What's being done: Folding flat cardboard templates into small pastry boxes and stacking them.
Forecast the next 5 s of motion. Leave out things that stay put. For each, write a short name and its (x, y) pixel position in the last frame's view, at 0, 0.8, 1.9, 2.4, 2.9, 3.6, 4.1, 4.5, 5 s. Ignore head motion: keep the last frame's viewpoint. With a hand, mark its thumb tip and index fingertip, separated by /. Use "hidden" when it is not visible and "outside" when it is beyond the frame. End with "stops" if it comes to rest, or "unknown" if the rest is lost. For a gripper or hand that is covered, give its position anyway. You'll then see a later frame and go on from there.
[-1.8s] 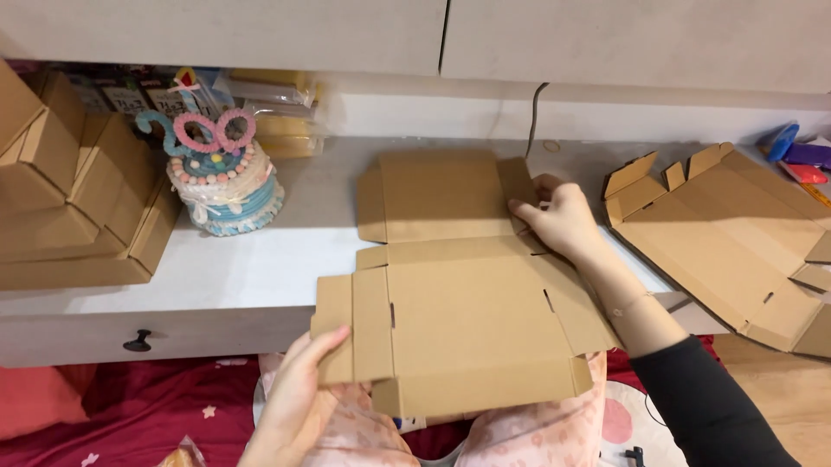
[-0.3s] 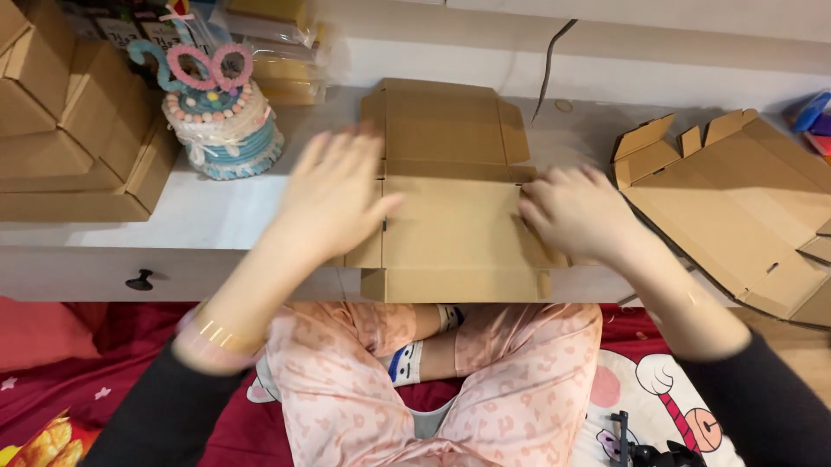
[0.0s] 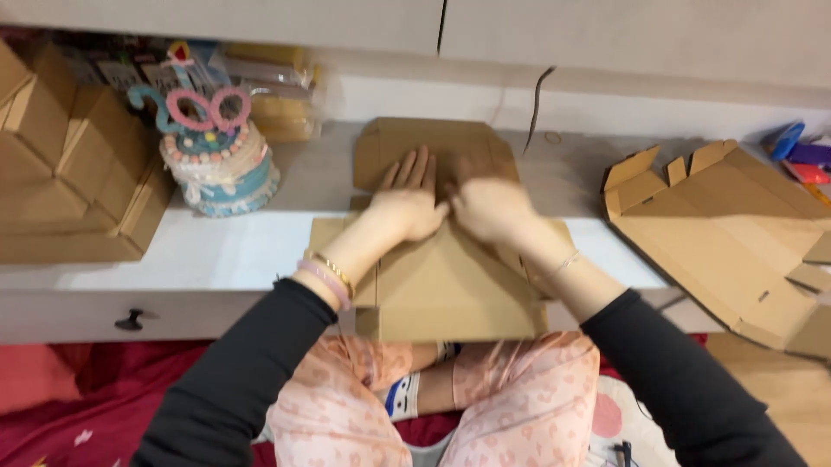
left hand: (449, 204)/(430, 161) (422, 164)/(401, 140) (425, 286)/(389, 263) (388, 335)/(368, 246) (406, 331)/(375, 238) (346, 329)/(368, 242) (365, 346)/(365, 244) (362, 345)/(366, 246) (371, 352)/(362, 244)
right hand: (446, 201)/(462, 203) (465, 169)/(461, 145) (410, 152)/(396, 137) (398, 149)/(371, 137) (508, 175)/(491, 141) (532, 216)/(496, 204) (494, 232)/(453, 220) (441, 315)/(400, 278) (575, 318)/(523, 292)

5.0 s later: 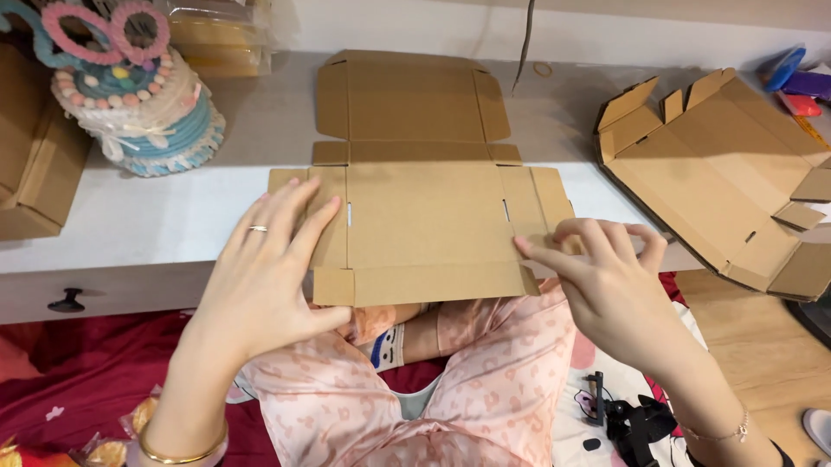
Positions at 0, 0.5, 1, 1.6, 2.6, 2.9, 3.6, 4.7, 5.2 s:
flat brown cardboard box template: (422, 173) (422, 173) (422, 173) (422, 173) (573, 217) (503, 222) (454, 217) (427, 164) (427, 164)
left hand: (351, 318)/(332, 201) (387, 319)/(340, 219) (345, 276)/(301, 228) (340, 188)/(301, 166) (332, 180)/(328, 160) (340, 107)/(329, 125) (357, 88)/(331, 102) (389, 254)/(369, 187) (386, 245)/(364, 184)
right hand: (569, 271)/(514, 246) (534, 238)/(515, 214) (556, 231)/(530, 206) (471, 265)/(492, 206) (682, 350)/(675, 304) (545, 371)/(533, 343) (480, 348)/(465, 356) (385, 85)/(356, 71) (509, 96)/(468, 78)

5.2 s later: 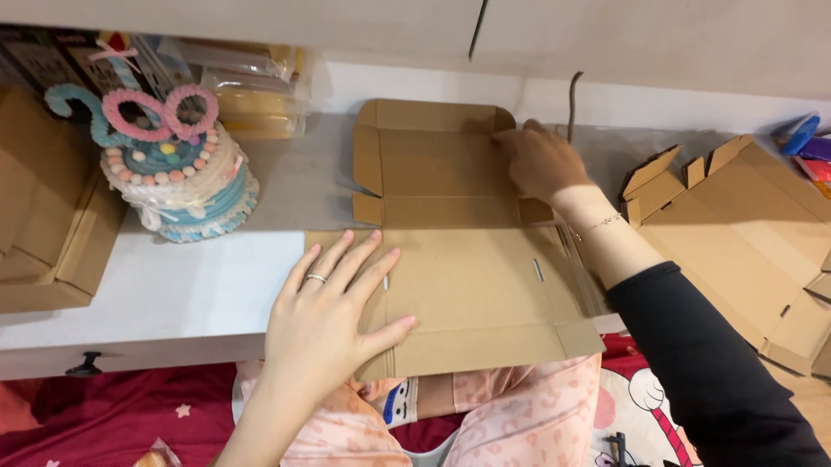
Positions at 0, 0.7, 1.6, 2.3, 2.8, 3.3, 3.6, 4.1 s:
left hand: (413, 316)/(393, 253) (411, 320)/(376, 255) (356, 285)/(362, 262) (379, 275)/(350, 272) (396, 213)/(366, 180) (411, 138)/(372, 136) (393, 233)/(354, 185) (413, 327)/(381, 268)
right hand: (533, 160)/(491, 138) (520, 214)/(505, 211) (412, 390)/(389, 348) (580, 278)/(552, 273) (513, 195)/(505, 189) (516, 155)/(492, 135) (564, 207)/(536, 188) (559, 285)/(533, 259)

